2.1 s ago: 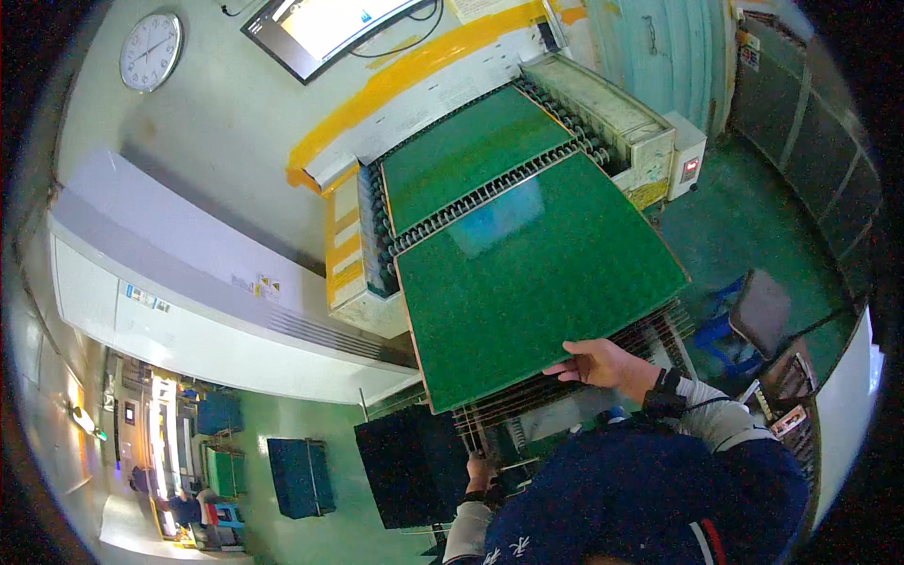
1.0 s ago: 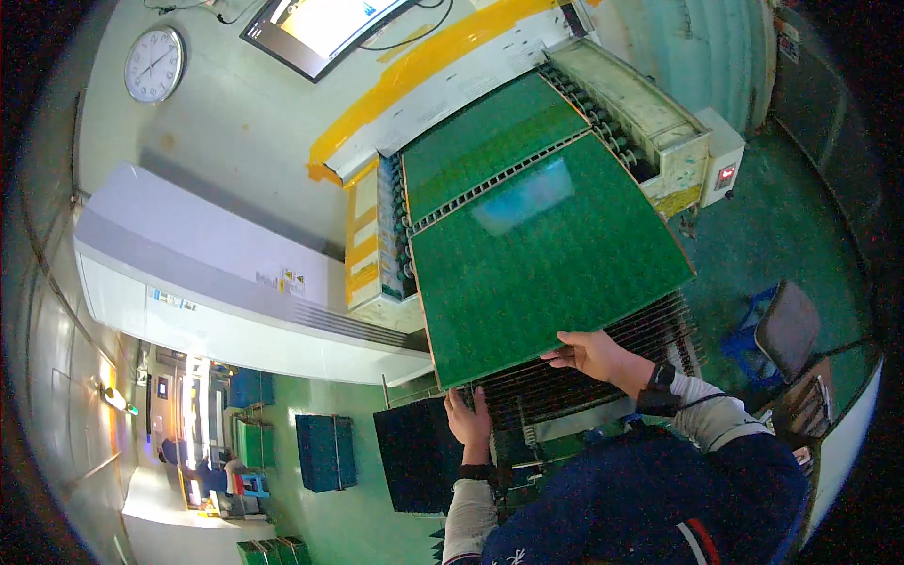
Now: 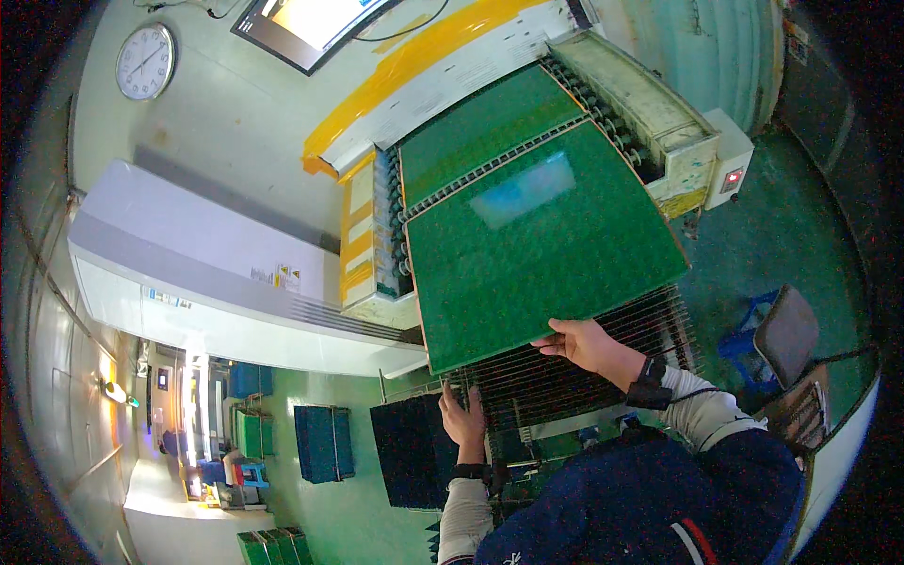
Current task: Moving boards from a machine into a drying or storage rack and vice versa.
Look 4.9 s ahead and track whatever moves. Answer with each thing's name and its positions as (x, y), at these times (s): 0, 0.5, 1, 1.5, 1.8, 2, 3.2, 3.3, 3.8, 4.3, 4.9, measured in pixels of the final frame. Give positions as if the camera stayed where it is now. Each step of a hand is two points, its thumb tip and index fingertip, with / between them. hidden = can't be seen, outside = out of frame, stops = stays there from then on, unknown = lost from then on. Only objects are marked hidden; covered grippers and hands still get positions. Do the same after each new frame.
green circuit board: (542, 243) (536, 235) (519, 231) (472, 250) (446, 289) (440, 294) (443, 261) (448, 253) (456, 232) (455, 240) (455, 293)
left hand: (474, 390)/(445, 385) (474, 389)/(445, 385) (474, 390)/(445, 385) (474, 388)/(444, 385) (476, 384)/(445, 381) (475, 384)/(445, 380) (473, 388)/(445, 385) (475, 386)/(444, 384) (476, 385)/(446, 382) (476, 385)/(447, 381) (439, 411)/(435, 405)
right hand: (552, 320)/(545, 322) (550, 311)/(544, 314) (548, 301)/(543, 305) (547, 288)/(540, 294) (548, 275)/(543, 279) (547, 269)/(543, 277) (535, 253)/(528, 261) (539, 250)/(531, 259) (535, 243)/(530, 251) (533, 237)/(526, 253) (767, 279)/(760, 281)

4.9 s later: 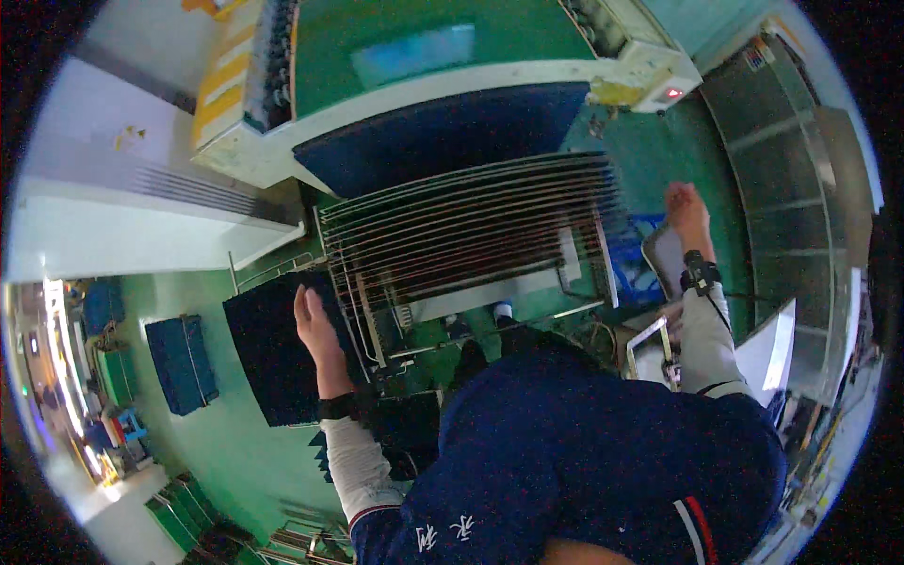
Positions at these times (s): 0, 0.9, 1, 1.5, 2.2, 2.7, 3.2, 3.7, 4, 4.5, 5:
metal slotted rack of green boards: (466, 247) (478, 268) (479, 271) (489, 292) (488, 289) (491, 266) (477, 263) stops
bunch of dark blue sheets: (362, 458) (362, 458) (362, 458) (362, 458) (362, 458) (362, 458) (362, 458) (358, 452) (352, 456) (286, 537) (87, 326)
left hand: (312, 292)/(304, 285) (365, 331)/(373, 336) (367, 338)/(376, 342) (372, 371)/(380, 369) (368, 343)/(369, 334) (395, 433)/(392, 434) (394, 441)/(389, 453) (386, 432)/(390, 438) (374, 454)/(380, 460) outside (201, 546)/(179, 548)
right hand: (685, 185)/(677, 185) (610, 251)/(609, 257) (612, 255)/(610, 261) (620, 283)/(621, 285) (629, 280)/(630, 273) (622, 280)/(621, 261) (665, 263)/(646, 249) (656, 274)/(653, 260) (618, 290)/(624, 288) (443, 395)/(440, 384) (510, 327)/(504, 320)

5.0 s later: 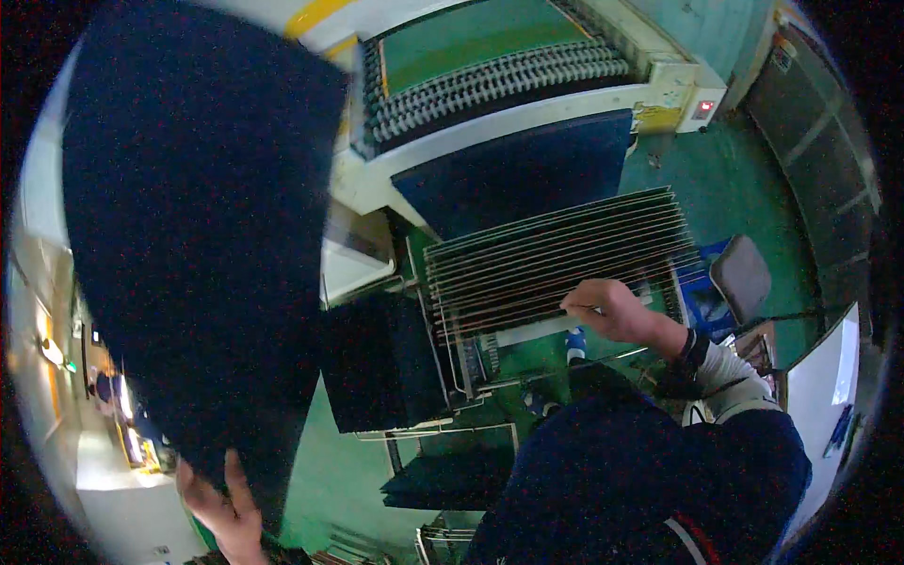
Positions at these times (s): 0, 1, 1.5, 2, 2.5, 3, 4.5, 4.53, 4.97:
bunch of dark blue sheets: (205, 240) (564, 145) (532, 168) (533, 168) (513, 175) stops
green circuit board: hidden hidden hidden hidden hidden (600, 297) (575, 294) (573, 287) (500, 50)
left hand: (226, 468)/(201, 462) (511, 155)/(497, 152) (514, 175)/(504, 171) (504, 160)/(506, 151) (481, 213)/(479, 203) (414, 316)/(406, 306) (464, 364)/(450, 357) stops
right hand: (576, 311)/(571, 306) (667, 286)/(663, 279) (668, 272)/(665, 263) (657, 271)/(654, 264) (606, 315)/(604, 298) (579, 326)/(581, 313) (574, 308)/(586, 298) (574, 305)/(587, 293) (729, 42)/(710, 35)

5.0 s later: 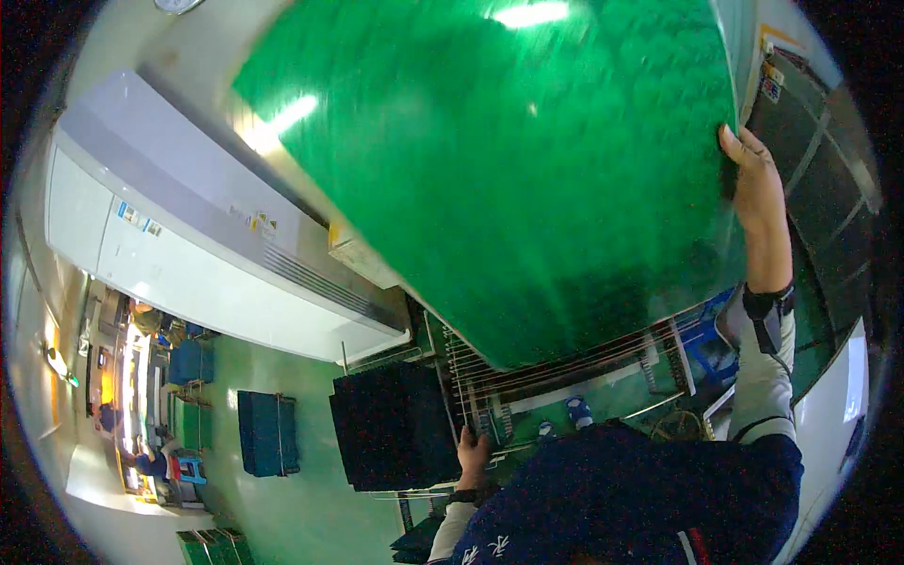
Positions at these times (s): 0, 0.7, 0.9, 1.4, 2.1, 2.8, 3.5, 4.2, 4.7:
green circuit board: (516, 162) (509, 176) (504, 164) (493, 158) (480, 140) stops
bunch of dark blue sheets: (417, 537) (417, 537) (417, 537) (417, 537) (417, 537) (417, 537) (417, 537) (430, 547) outside
left hand: (486, 436)/(464, 425) (496, 450)/(464, 440) (501, 453)/(465, 439) (501, 459)/(466, 441) (503, 459)/(471, 442) (478, 529)/(476, 533) (475, 540)/(468, 552) (472, 542)/(476, 547) outside
right hand: (716, 132)/(699, 126) (554, 197)/(552, 199) (545, 192)/(538, 203) (527, 186)/(515, 206) (511, 219)/(511, 231) (561, 389)/(553, 372) (578, 337)/(582, 320) (591, 329)/(597, 316) (570, 369)/(573, 349)

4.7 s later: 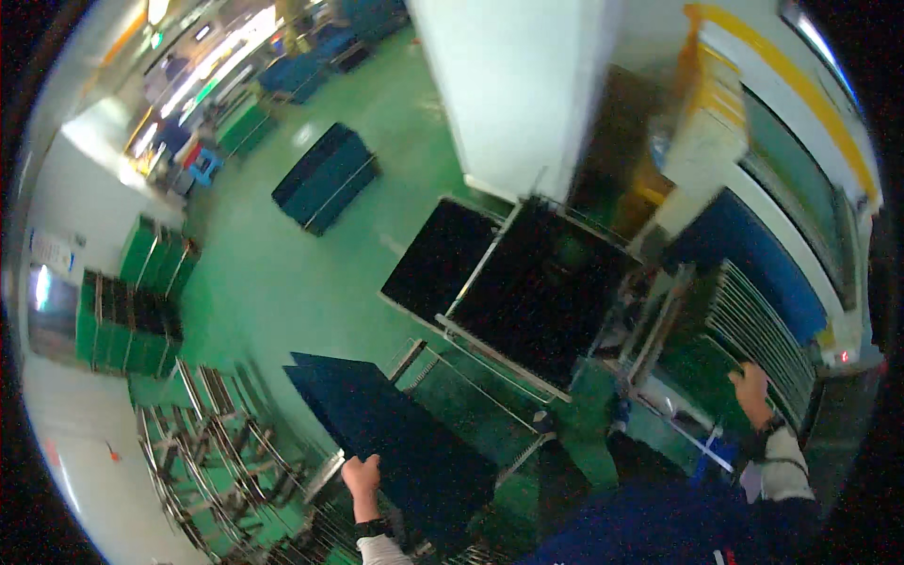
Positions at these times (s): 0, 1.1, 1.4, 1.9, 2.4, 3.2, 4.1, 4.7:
bunch of dark blue sheets: (395, 445) (852, 276) (838, 299) (791, 292) (782, 284) (762, 275) stops
green circuit board: hidden hidden hidden hidden hidden (793, 383) (828, 222) (807, 225)
left hand: (374, 457)/(364, 469) (844, 251)/(842, 237) (823, 269)/(821, 258) (773, 283)/(770, 272) (768, 272)/(767, 268) (599, 323)/(592, 332) (598, 386)/(590, 387) (575, 377)/(562, 385)
right hand: (732, 378)/(743, 367) (701, 384)/(702, 376) (698, 386)/(697, 381) (701, 377)/(701, 367) (700, 379)/(701, 372) (752, 386)/(751, 379) (852, 301)/(849, 295) (809, 289)/(806, 287)

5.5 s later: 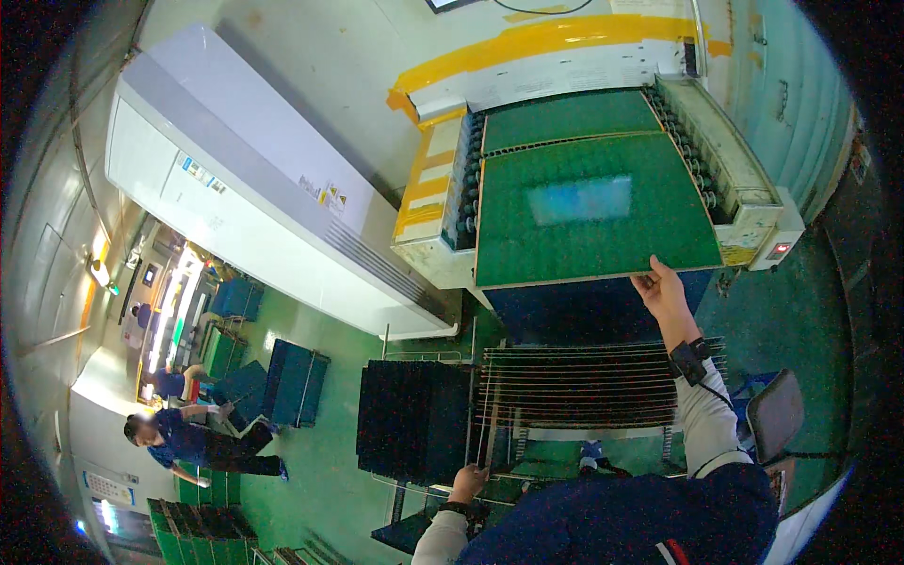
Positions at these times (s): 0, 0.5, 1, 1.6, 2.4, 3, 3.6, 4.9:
green circuit board: (590, 209) (589, 206) (579, 203) (574, 205) (538, 208) stops
left hand: (488, 472)/(480, 474) (490, 473)/(480, 474) (484, 477)/(475, 471) (488, 471)/(481, 476) (488, 470)/(484, 475) (494, 466)/(487, 471) (498, 462)/(493, 467) (504, 457)/(496, 452)
right hand: (655, 256)/(651, 261) (652, 252)/(648, 259) (646, 246)/(640, 250) (644, 235)/(640, 243) (609, 287)/(607, 299) (586, 447)/(578, 430) (596, 439)/(597, 420) (612, 419)/(618, 405)

